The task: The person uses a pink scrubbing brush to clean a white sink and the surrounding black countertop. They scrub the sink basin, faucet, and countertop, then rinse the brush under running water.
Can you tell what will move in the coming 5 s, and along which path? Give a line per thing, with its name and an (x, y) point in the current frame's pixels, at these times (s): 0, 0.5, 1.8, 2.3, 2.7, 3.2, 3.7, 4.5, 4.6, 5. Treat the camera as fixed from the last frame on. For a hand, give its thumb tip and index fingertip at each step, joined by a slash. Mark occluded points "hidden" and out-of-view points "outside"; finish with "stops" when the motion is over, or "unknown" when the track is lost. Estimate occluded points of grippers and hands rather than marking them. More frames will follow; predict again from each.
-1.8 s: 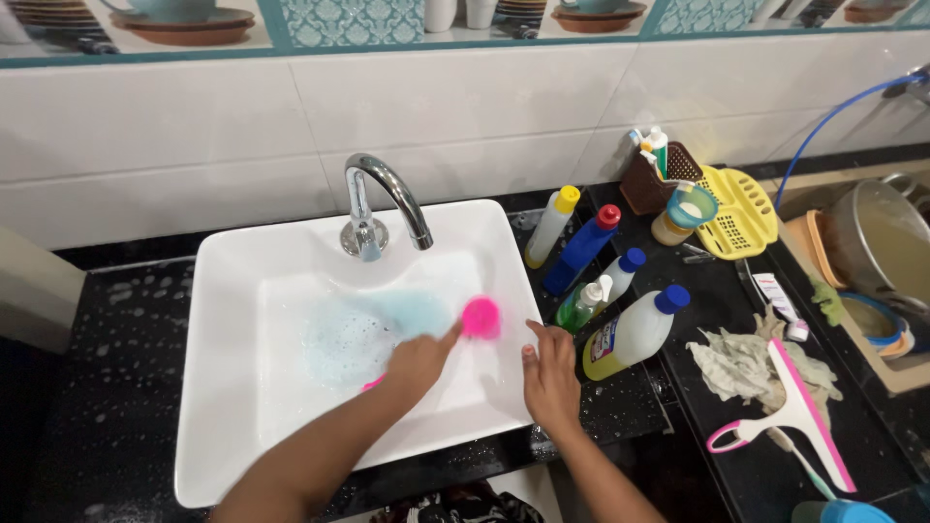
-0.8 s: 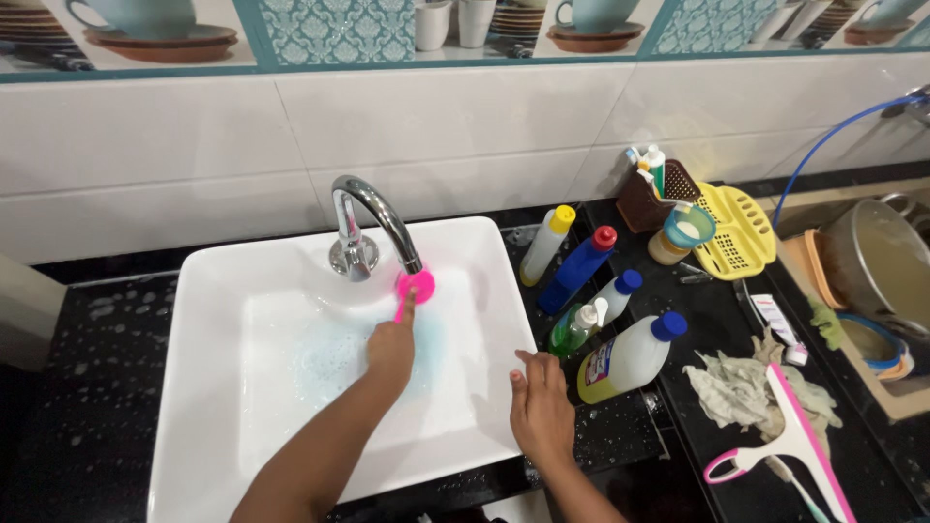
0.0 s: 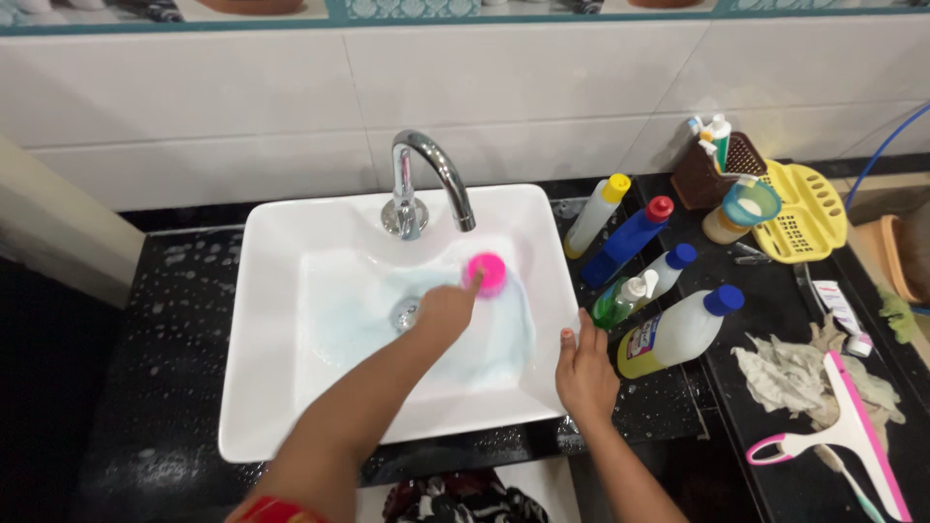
pink scrubbing brush: (485, 273) (516, 344) (445, 275) (329, 295) (336, 223) (342, 206) (271, 214) (326, 258) (354, 266) (287, 313)
left hand: (461, 299)/(481, 270) (480, 361)/(508, 337) (369, 305)/(367, 302) (331, 316)/(314, 297) (316, 311)/(305, 296) (319, 313)/(318, 304) (260, 273)/(236, 254) (250, 274)/(234, 258) (252, 283)/(235, 263) (214, 284)/(240, 271)
right hand: (566, 329)/(585, 312) (562, 330)/(582, 311) (490, 339)/(487, 304) (381, 334)/(374, 319) (396, 292)/(378, 253) (394, 264)/(379, 223) (313, 263)/(310, 237) (384, 309)/(361, 269) (407, 309)/(391, 273) (321, 341)/(319, 321)

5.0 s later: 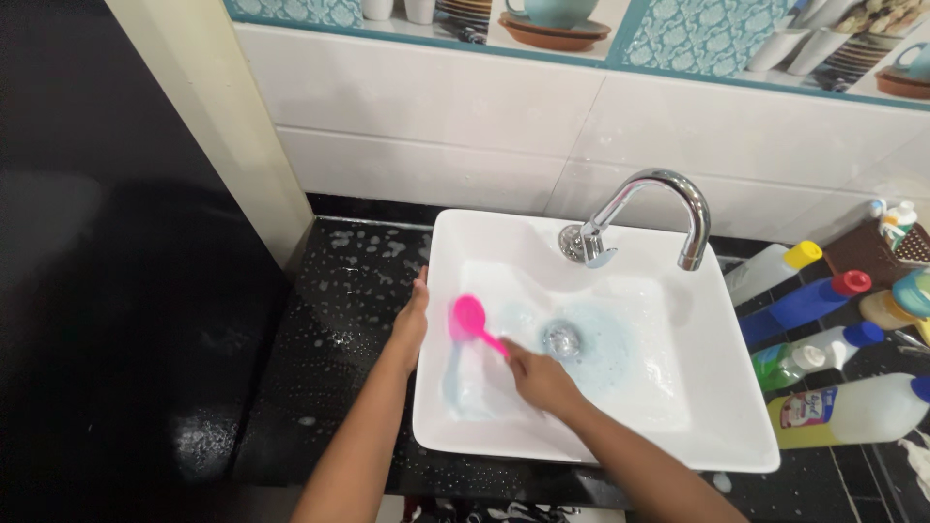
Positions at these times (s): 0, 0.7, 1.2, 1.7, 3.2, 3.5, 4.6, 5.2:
pink scrubbing brush: (469, 317) (456, 259) (555, 308) (449, 399) (574, 308) (645, 261) (678, 251) (549, 370)
left hand: (420, 277)/(427, 268) (405, 263)/(425, 254) (417, 293)/(432, 290) (392, 352)/(426, 334) (472, 336)/(448, 297) (514, 344)/(495, 311) (576, 285)/(576, 283) (511, 319)/(501, 314)
right hand: (501, 351)/(494, 330) (484, 307)/(483, 293) (598, 354)/(579, 319) (513, 406)/(481, 387) (620, 343)/(608, 320) (663, 323)/(658, 304) (679, 291)/(683, 275) (606, 398)/(574, 372)

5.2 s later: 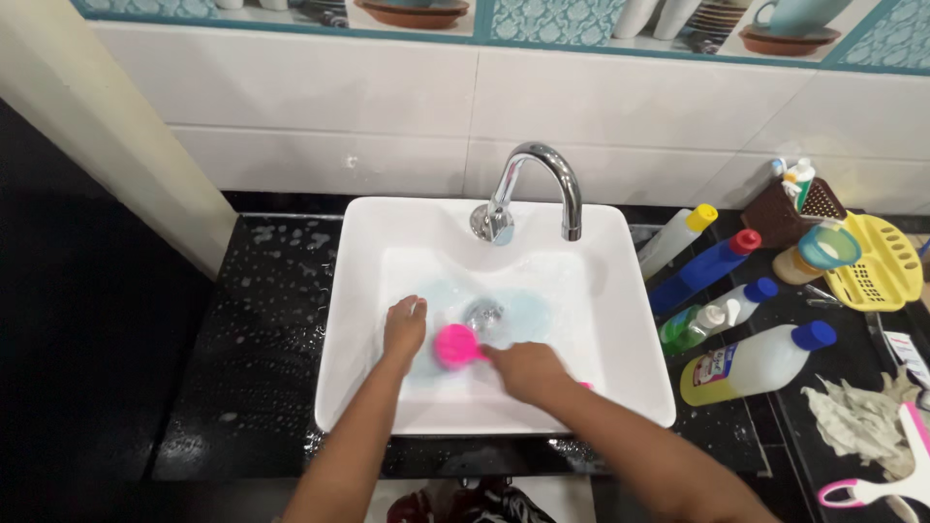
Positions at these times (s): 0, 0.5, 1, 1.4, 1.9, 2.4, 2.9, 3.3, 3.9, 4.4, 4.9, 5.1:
pink scrubbing brush: (458, 346) (448, 332) (411, 412) (595, 426) (579, 431) (332, 471) (432, 456) (461, 447) (491, 453) (444, 446) (659, 431) (611, 450)
left hand: (421, 299)/(415, 296) (415, 324)/(407, 318) (405, 377)/(410, 391) (583, 401)/(584, 404) (553, 423)/(554, 399) (322, 423)/(354, 424) (403, 414)/(395, 426) (407, 405)/(420, 410) (472, 412)/(461, 417) (479, 409)/(468, 410) (500, 412)/(487, 411) (529, 421)/(510, 429)
right hand: (511, 368)/(483, 346) (486, 358)/(477, 341) (447, 411)/(444, 406) (626, 433)/(626, 429) (597, 471)/(610, 459) (355, 488)/(374, 476) (444, 479)/(456, 478) (480, 469)/(491, 473) (507, 473)/(518, 478) (458, 456)/(464, 465) (668, 445)/(672, 466) (621, 465)/(620, 477)

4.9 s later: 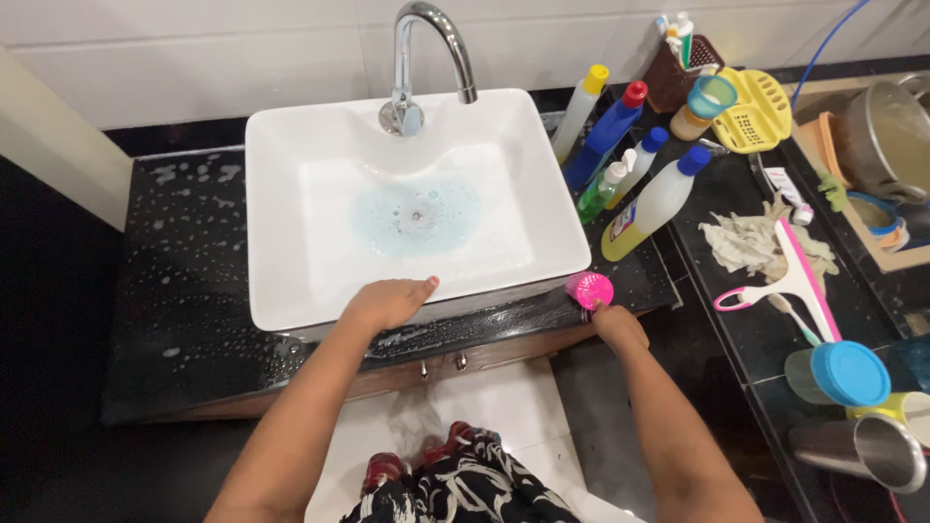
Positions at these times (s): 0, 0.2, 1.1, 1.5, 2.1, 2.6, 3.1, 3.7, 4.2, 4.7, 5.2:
pink scrubbing brush: (591, 292) (552, 316) (237, 362) (271, 365) (256, 175) (148, 182) (151, 286) (135, 363) (284, 356) (474, 323) (587, 298)
left hand: (436, 281)/(428, 291) (462, 280)/(449, 297) (250, 438)/(228, 408) (246, 444)/(250, 400) (249, 196)/(247, 209) (161, 217)/(152, 199) (156, 352)/(138, 306) (171, 404)/(140, 378) (311, 408)/(281, 377) (481, 366)/(466, 350) (600, 338)/(576, 303)
right hand: (599, 300)/(606, 320) (561, 325)/(563, 339) (305, 361)/(292, 353) (290, 288)/(299, 283) (281, 297)/(296, 289) (266, 297)/(277, 288) (245, 293)/(267, 294) (288, 322)/(305, 311) (377, 322)/(378, 304) (481, 352)/(471, 358) (604, 341)/(585, 332)

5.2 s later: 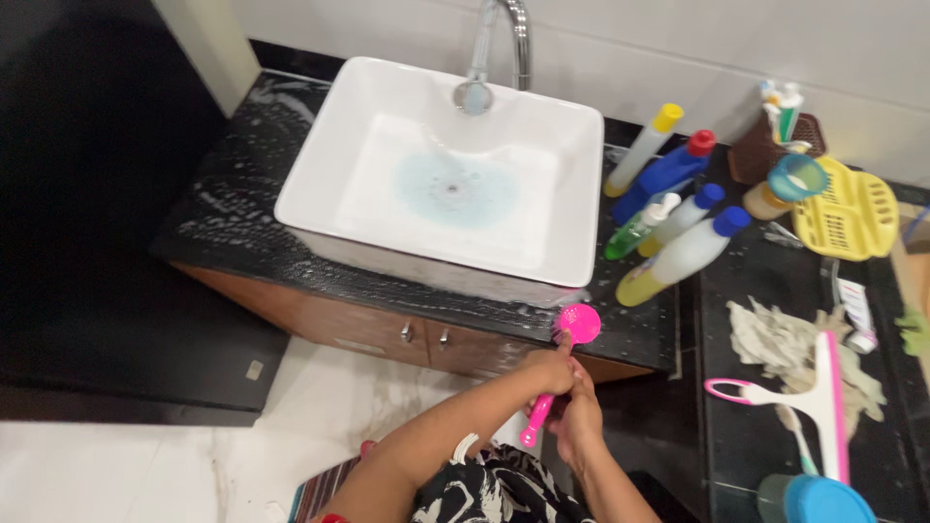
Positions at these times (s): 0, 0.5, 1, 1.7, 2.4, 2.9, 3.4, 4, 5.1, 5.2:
pink scrubbing brush: (578, 325) (593, 265) (589, 272) (591, 263) (647, 348) (428, 302) (425, 215) (410, 184) (341, 175) (353, 115)
left hand: (576, 367)/(567, 328) (559, 260)/(542, 248) (543, 241)/(533, 247) (540, 249)/(532, 255) (500, 303)/(499, 262) (370, 272)/(377, 234) (362, 215)/(347, 210) (395, 235)/(387, 187) (247, 95)/(303, 106) (255, 93)/(305, 107)
right hand: (579, 372)/(565, 359) (604, 295)/(600, 294) (597, 315)/(596, 300) (595, 297)/(596, 299) (643, 389)/(650, 389) (457, 367)/(469, 350) (477, 250)/(467, 229) (470, 204)/(457, 191) (401, 195)/(377, 177) (390, 154)/(374, 125)

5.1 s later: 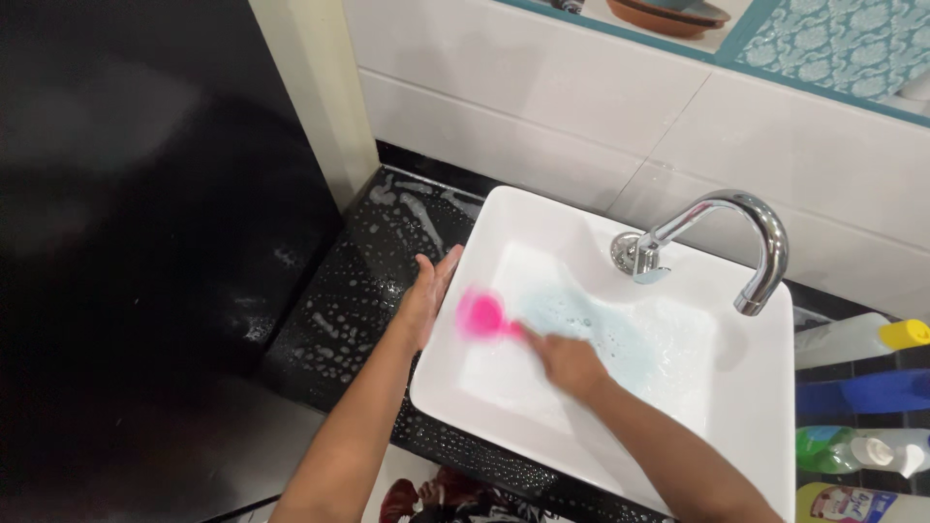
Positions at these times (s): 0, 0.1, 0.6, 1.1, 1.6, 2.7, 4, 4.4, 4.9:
pink scrubbing brush: (482, 315) (509, 254) (507, 201) (507, 313) (541, 328) (585, 228) (569, 266) (680, 312) (674, 260)
left hand: (417, 253)/(462, 249) (426, 253)/(463, 248) (479, 257)/(468, 236) (478, 278)/(464, 244) (521, 358)/(514, 304) (522, 364)/(522, 311) (524, 352)/(521, 311) (526, 353)/(524, 313) (528, 366)/(530, 321)
right hand: (548, 352)/(521, 324) (543, 305)/(530, 268) (546, 261)/(532, 215) (559, 364)/(540, 329) (586, 376)/(568, 341) (586, 287)/(593, 258) (597, 332)/(594, 280) (695, 370)/(697, 338) (693, 321)/(693, 299)

